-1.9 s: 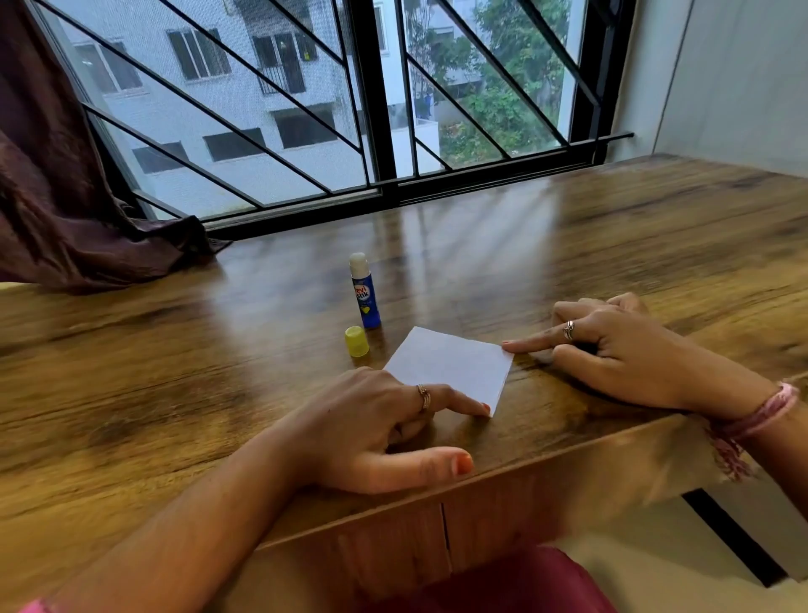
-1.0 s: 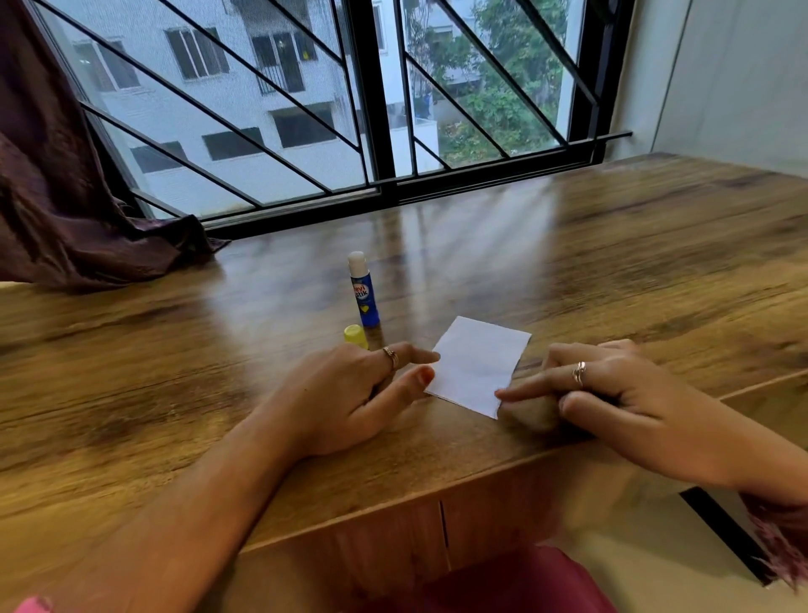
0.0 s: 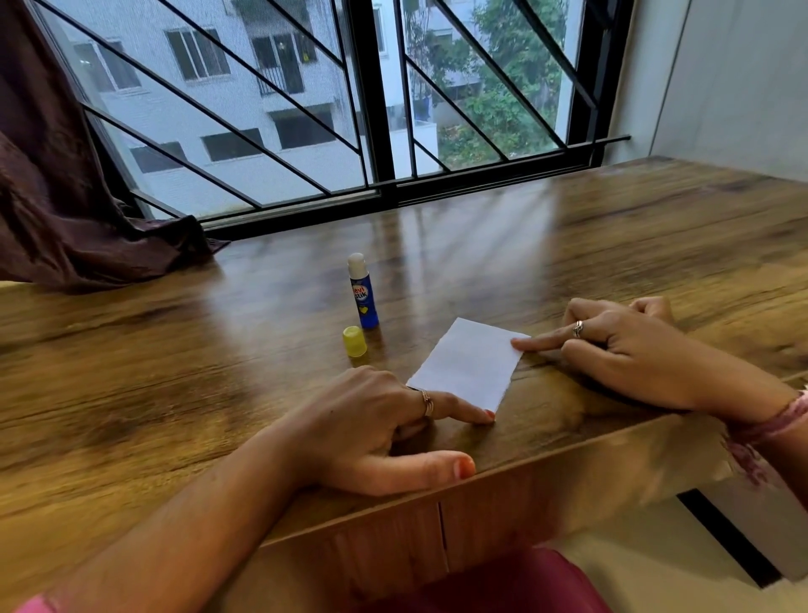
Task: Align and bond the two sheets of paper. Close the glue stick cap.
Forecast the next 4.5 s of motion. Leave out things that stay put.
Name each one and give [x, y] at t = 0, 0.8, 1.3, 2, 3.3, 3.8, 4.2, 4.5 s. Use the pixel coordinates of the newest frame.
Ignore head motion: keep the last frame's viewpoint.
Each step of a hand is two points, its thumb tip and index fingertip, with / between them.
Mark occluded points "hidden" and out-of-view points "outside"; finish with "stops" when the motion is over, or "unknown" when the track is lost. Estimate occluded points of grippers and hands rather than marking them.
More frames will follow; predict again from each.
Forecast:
white paper sheets stuck together: [470, 364] [470, 364] [469, 364] [489, 303] [490, 290] stops
blue glue stick: [362, 293] [362, 293] [362, 293] [362, 293] [361, 292] [362, 290] [364, 278] [364, 250]
left hand: [472, 447]/[497, 400] [466, 449]/[495, 403] [426, 391]/[444, 381] [288, 272]/[301, 302] [368, 305]/[367, 277] [360, 300]/[366, 280] [371, 283]/[366, 272] [366, 263]/[366, 252]
right hand: [555, 334]/[508, 346] [525, 377]/[470, 360] [499, 394]/[447, 355] [479, 326]/[469, 288] [403, 280]/[387, 271] [400, 279]/[389, 275] [382, 290]/[379, 285] [359, 293]/[375, 300]

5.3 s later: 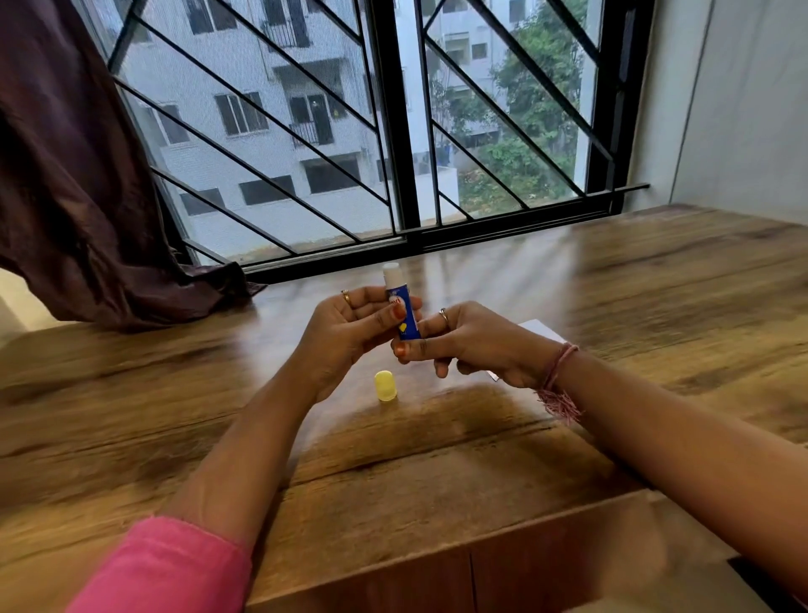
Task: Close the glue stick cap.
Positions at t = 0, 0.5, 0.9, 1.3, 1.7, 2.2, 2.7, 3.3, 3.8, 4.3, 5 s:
left hand: [398, 309]/[409, 294] [405, 310]/[411, 293] [393, 304]/[398, 288] [392, 309]/[397, 293] [397, 311]/[404, 294] [399, 311]/[405, 295] [400, 314]/[405, 297] [403, 319]/[408, 302] stops
right hand: [397, 353]/[398, 355] [394, 356]/[415, 348] [397, 352]/[396, 350] [397, 343]/[386, 349] [392, 352]/[411, 347] [396, 353]/[401, 351] stops

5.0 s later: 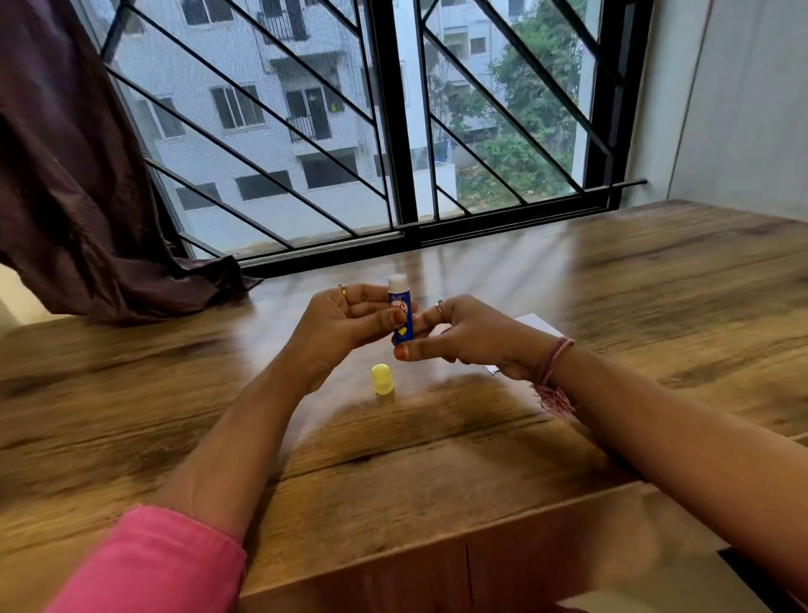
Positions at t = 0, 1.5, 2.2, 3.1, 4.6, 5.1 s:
blue glue stick: [401, 312] [406, 313] [411, 320] [409, 344] stops
yellow glue stick cap: [383, 379] [383, 379] [383, 379] [389, 295] [404, 318] [400, 310]
left hand: [401, 317]/[404, 299] [406, 319]/[409, 299] [405, 333]/[406, 298] [386, 308]/[385, 283] [415, 352]/[414, 303] [410, 343]/[409, 286]
right hand: [395, 352]/[397, 349] [394, 354]/[402, 351] [399, 356]/[407, 341] [401, 378]/[406, 354] [403, 380]/[410, 357] [414, 371]/[410, 337]

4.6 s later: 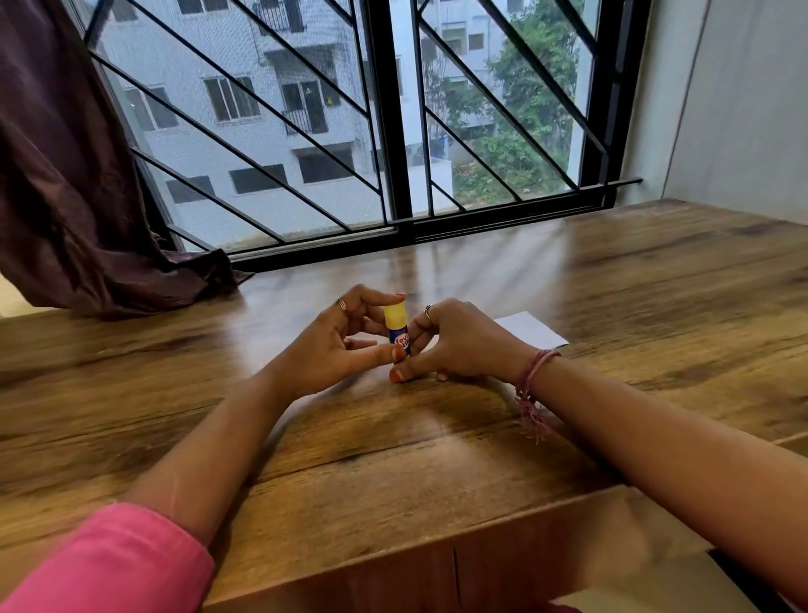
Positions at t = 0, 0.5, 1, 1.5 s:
white paper sheets stuck together: [515, 337] [515, 337] [515, 337] [481, 339]
blue glue stick: [399, 343] [395, 338] [391, 332] [388, 330]
yellow glue stick cap: [394, 315] [390, 307] [385, 301] [383, 298]
left hand: [405, 350]/[404, 300] [400, 340]/[400, 283] [397, 348]/[385, 286] [399, 354]/[384, 317]
right hand: [393, 378]/[400, 355] [405, 369]/[400, 334] [528, 319]/[496, 318] [488, 352]/[468, 349]

